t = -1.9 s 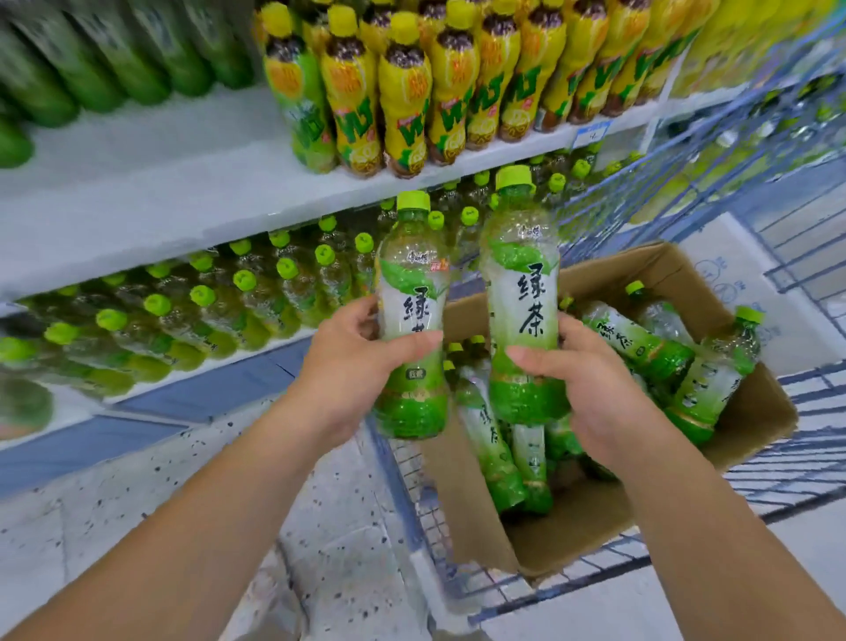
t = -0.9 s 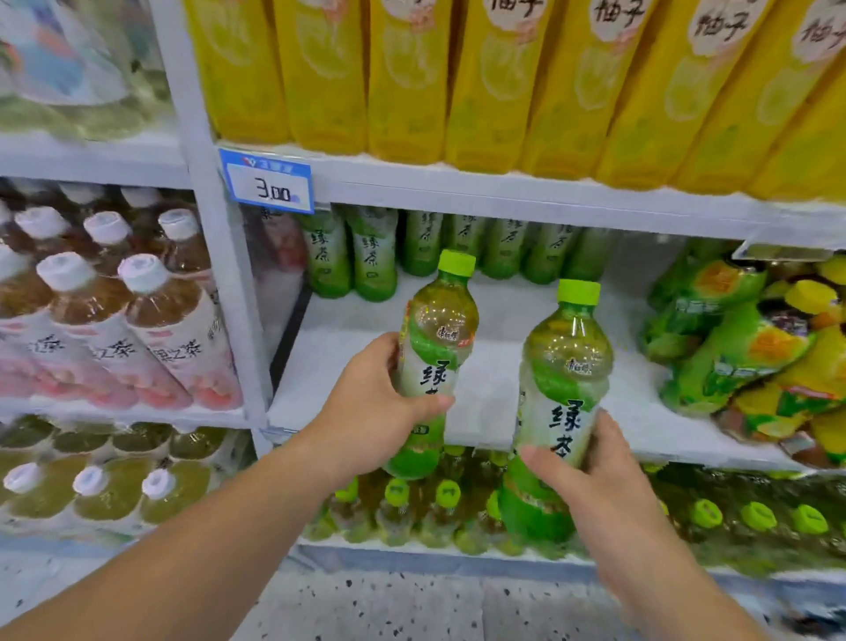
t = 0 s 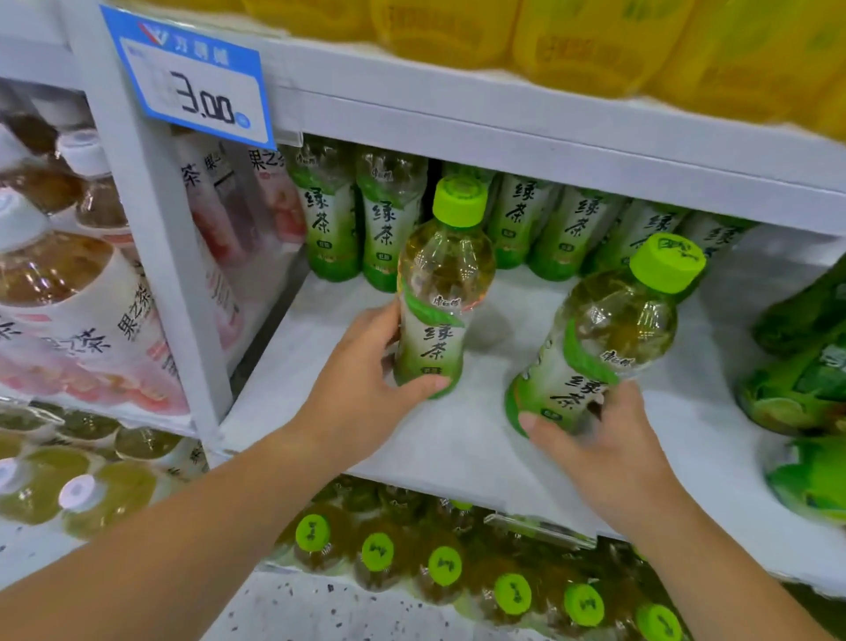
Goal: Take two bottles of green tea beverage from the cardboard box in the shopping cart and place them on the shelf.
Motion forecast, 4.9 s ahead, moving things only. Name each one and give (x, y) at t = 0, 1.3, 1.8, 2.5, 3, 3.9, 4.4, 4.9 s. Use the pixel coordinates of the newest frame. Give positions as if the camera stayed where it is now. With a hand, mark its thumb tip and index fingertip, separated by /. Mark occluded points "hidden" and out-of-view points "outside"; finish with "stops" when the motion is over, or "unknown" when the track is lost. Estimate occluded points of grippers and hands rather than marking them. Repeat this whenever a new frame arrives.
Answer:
green tea bottle: (440, 291) (458, 221) (454, 223) (460, 216) (452, 241) stops
green tea bottle: (595, 344) (532, 238) (527, 238) (528, 234) (506, 251) stops
left hand: (447, 385)/(429, 312) (457, 281)/(431, 278) (456, 283)/(434, 283) (450, 285)/(421, 274) (447, 299)/(419, 289) unknown
right hand: (524, 421)/(553, 377) (505, 296)/(523, 267) (503, 295)/(525, 264) (502, 293)/(516, 268) (534, 338)/(539, 324) unknown

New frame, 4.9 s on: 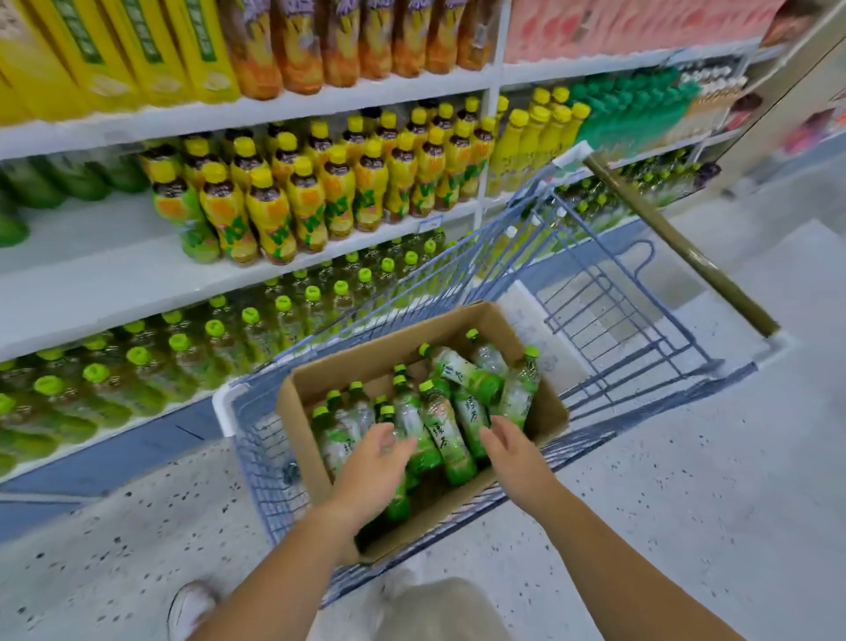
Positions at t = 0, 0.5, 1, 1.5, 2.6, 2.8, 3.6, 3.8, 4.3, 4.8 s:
green tea bottle: (446, 434) (446, 434) (448, 429) (451, 419) (422, 390) (383, 385) outside outside outside outside
green tea bottle: (518, 390) (518, 390) (518, 395) (514, 402) (490, 391) (448, 385) (88, 329) (43, 308) (56, 254) (88, 218)
left hand: (415, 427)/(395, 418) (450, 426)/(424, 417) (448, 432)/(432, 430) (463, 432)/(448, 420) (437, 392)/(420, 378) (399, 387)/(381, 370) (35, 349)/(7, 331) outside (13, 281)/outside (46, 251)/outside
right hand: (482, 425)/(491, 413) (511, 412)/(525, 414) (506, 419)/(512, 415) (492, 414)/(501, 415) (475, 408)/(483, 404) (432, 401)/(447, 396) (92, 349)/(112, 342) (50, 328)/(69, 321) (64, 279)/(78, 268) (91, 251)/(102, 230)

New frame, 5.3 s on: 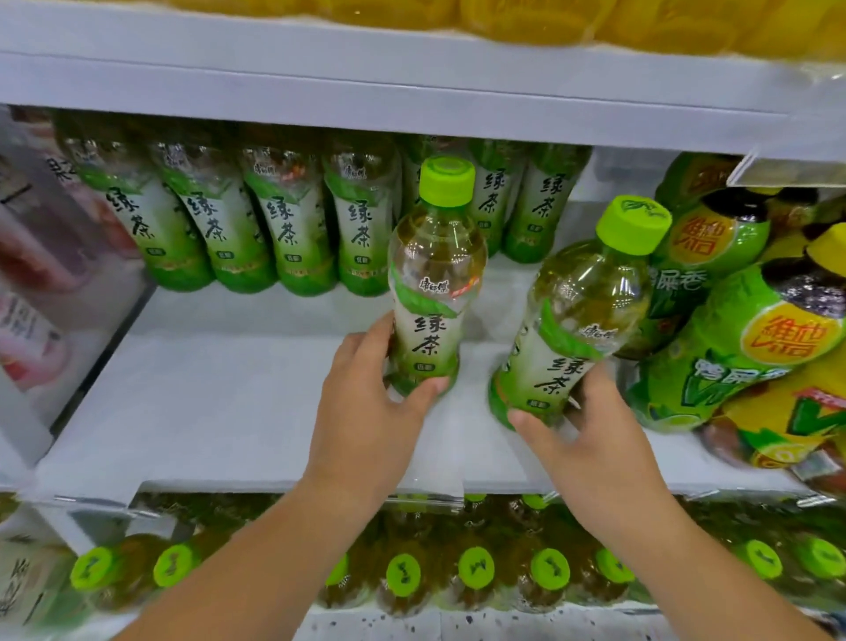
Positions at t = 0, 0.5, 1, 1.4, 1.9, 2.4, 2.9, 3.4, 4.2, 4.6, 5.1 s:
green tea bottle: (432, 280) (436, 230) (435, 214) (429, 207) (431, 208) (433, 211) (430, 247) stops
green tea bottle: (576, 320) (528, 237) (511, 221) (503, 212) (504, 215) (505, 216) (494, 249) stops
left hand: (446, 377)/(411, 312) (446, 310)/(426, 279) (438, 279)/(405, 272) (434, 277)/(401, 261) (429, 286)/(399, 270) (442, 290)/(415, 279) (426, 378)/(406, 360) unknown
right hand: (506, 410)/(535, 362) (483, 316)/(509, 280) (476, 290)/(495, 259) (468, 280)/(487, 244) (472, 279)/(481, 251) (478, 282)/(488, 264) (499, 385)/(508, 363) outside unknown

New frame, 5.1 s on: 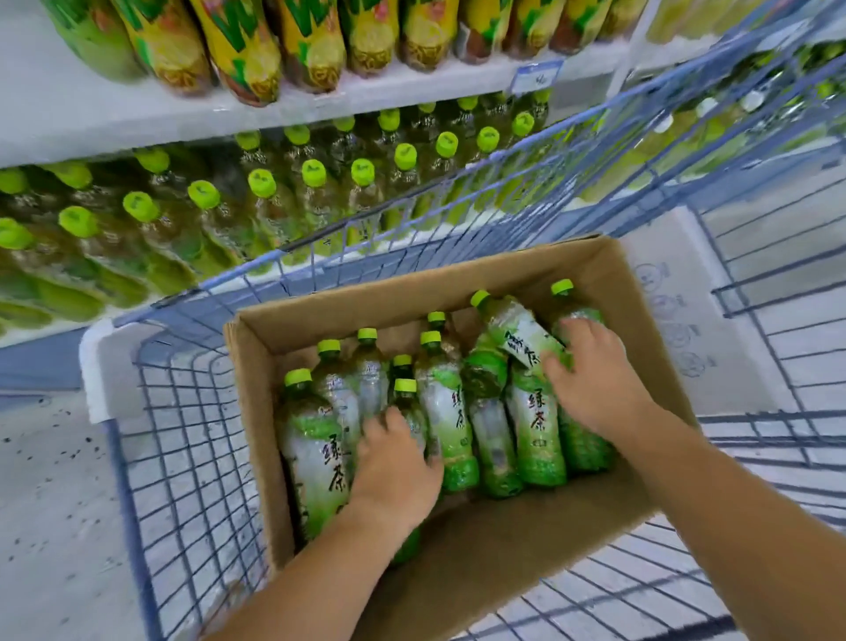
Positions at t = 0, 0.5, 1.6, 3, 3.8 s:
green tea bottle: (447, 412) (448, 416) (409, 446) hidden hidden
green tea bottle: (522, 337) (522, 340) (524, 413) hidden hidden
left hand: (435, 446)/(390, 404) (475, 403)/(409, 387) (448, 439)/(412, 380) unknown
right hand: (543, 356)/(563, 329) (526, 372)/(547, 350) (498, 439)/(512, 423) unknown

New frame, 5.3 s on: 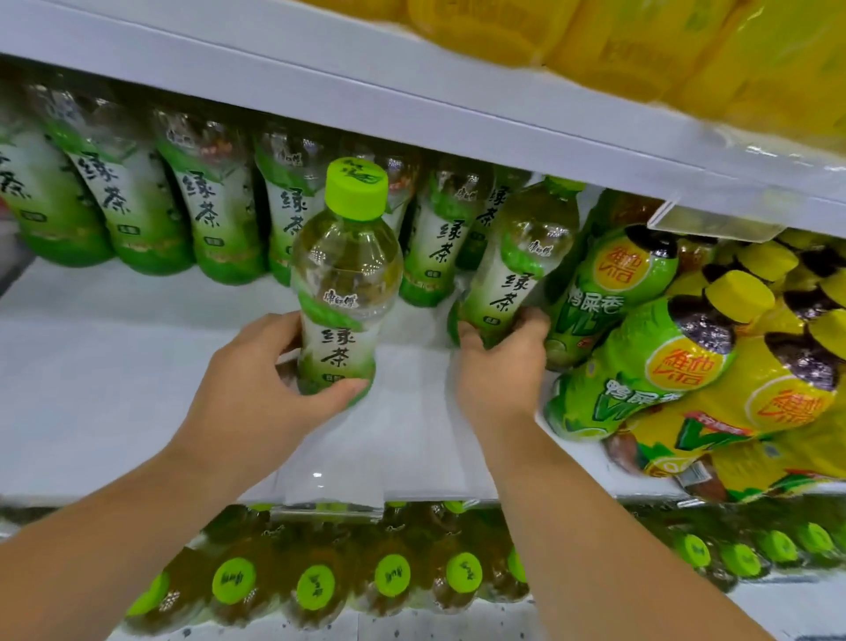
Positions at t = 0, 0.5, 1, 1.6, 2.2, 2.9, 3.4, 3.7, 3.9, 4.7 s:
green tea bottle: (342, 284) (349, 289) (314, 278) (3, 220) (4, 189) (0, 225) stops
green tea bottle: (518, 267) (513, 241) (497, 243) hidden hidden hidden hidden hidden hidden hidden
left hand: (366, 384)/(341, 342) (358, 386)/(335, 341) (323, 373)/(295, 335) (66, 322)/(26, 284) (53, 291)/(8, 242) outside outside unknown
right hand: (467, 322)/(506, 303) (471, 286)/(500, 270) (423, 315)/(446, 296) outside outside (62, 318)/(108, 304) outside/(114, 607) unknown

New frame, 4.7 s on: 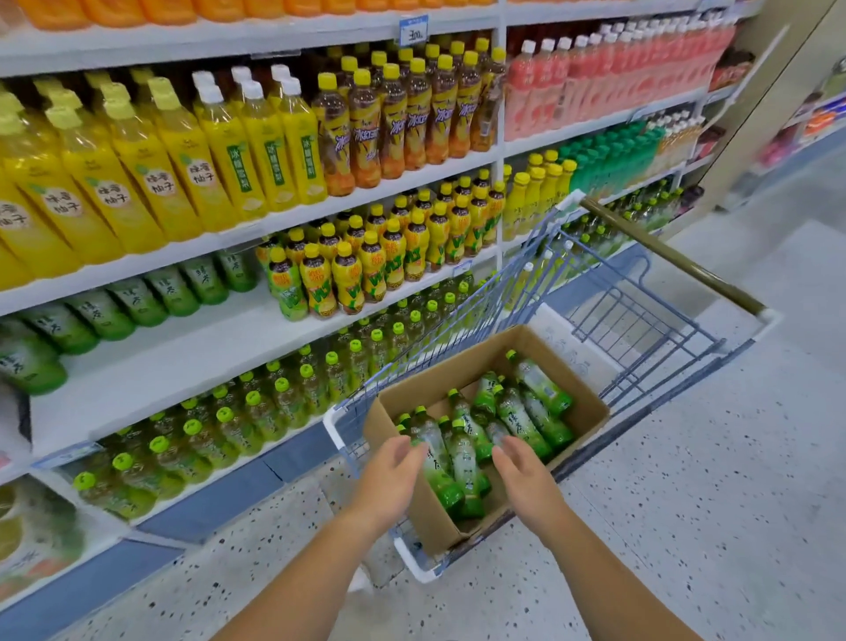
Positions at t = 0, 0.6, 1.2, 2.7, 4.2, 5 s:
green tea bottle: (464, 469) (464, 469) (462, 480) (442, 408) (89, 402) (77, 366)
green tea bottle: (520, 423) (520, 423) (518, 421) (507, 385) (172, 356) (137, 348)
left hand: (424, 437)/(414, 431) (481, 423)/(456, 413) (479, 466)/(453, 453) (467, 394)/(449, 390) (81, 389)/(64, 383) (66, 370)/(43, 360)
right hand: (494, 445)/(500, 431) (521, 409)/(530, 407) (514, 429)/(533, 420) (497, 400)/(497, 396) (148, 391)/(165, 364) (126, 376)/(125, 356)

